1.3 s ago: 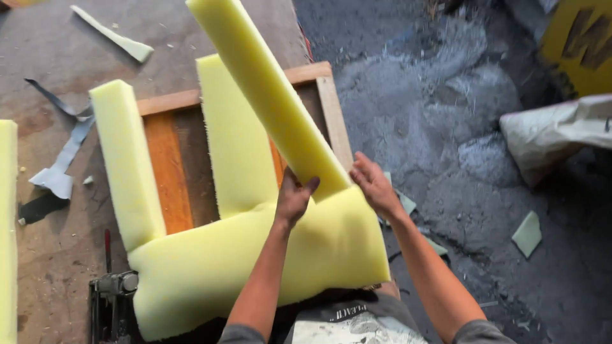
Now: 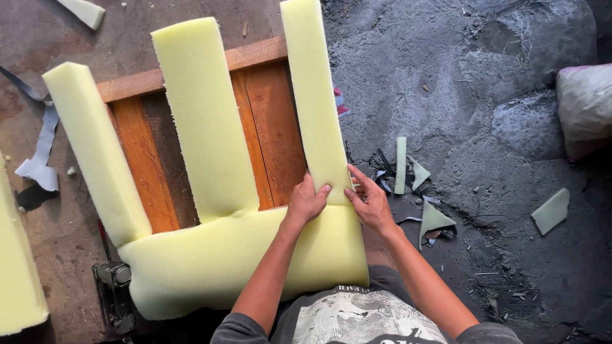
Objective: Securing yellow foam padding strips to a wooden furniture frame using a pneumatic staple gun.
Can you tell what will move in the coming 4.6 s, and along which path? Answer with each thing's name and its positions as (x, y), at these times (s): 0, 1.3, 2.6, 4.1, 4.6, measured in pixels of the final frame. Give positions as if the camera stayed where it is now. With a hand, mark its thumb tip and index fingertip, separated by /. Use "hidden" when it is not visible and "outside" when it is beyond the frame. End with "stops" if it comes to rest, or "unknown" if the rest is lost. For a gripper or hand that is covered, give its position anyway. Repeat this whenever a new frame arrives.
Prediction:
long narrow yellow foam strip: (316, 100) (321, 98) (328, 106) (325, 107) (329, 99)
black pneumatic staple gun: (115, 294) (115, 294) (246, 258) (321, 265) (333, 259)
left hand: (328, 187)/(315, 181) (335, 189)/(331, 188) (285, 280)/(262, 281) (329, 294)/(320, 249) (334, 253)/(332, 244)
right hand: (349, 191)/(352, 168) (337, 189)/(337, 171) (340, 185)/(338, 172) (347, 193)/(340, 169) (348, 194)/(344, 184)

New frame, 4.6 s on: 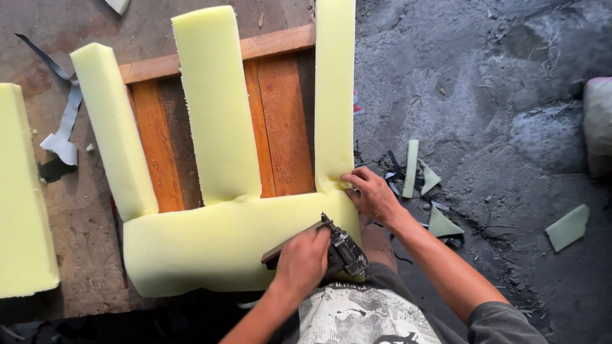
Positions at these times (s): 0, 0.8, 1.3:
left hand: (327, 245)/(326, 236) (336, 179)/(335, 180) (333, 192)/(329, 193)
right hand: (348, 188)/(344, 177) (349, 179)/(348, 177) (352, 196)/(354, 196)

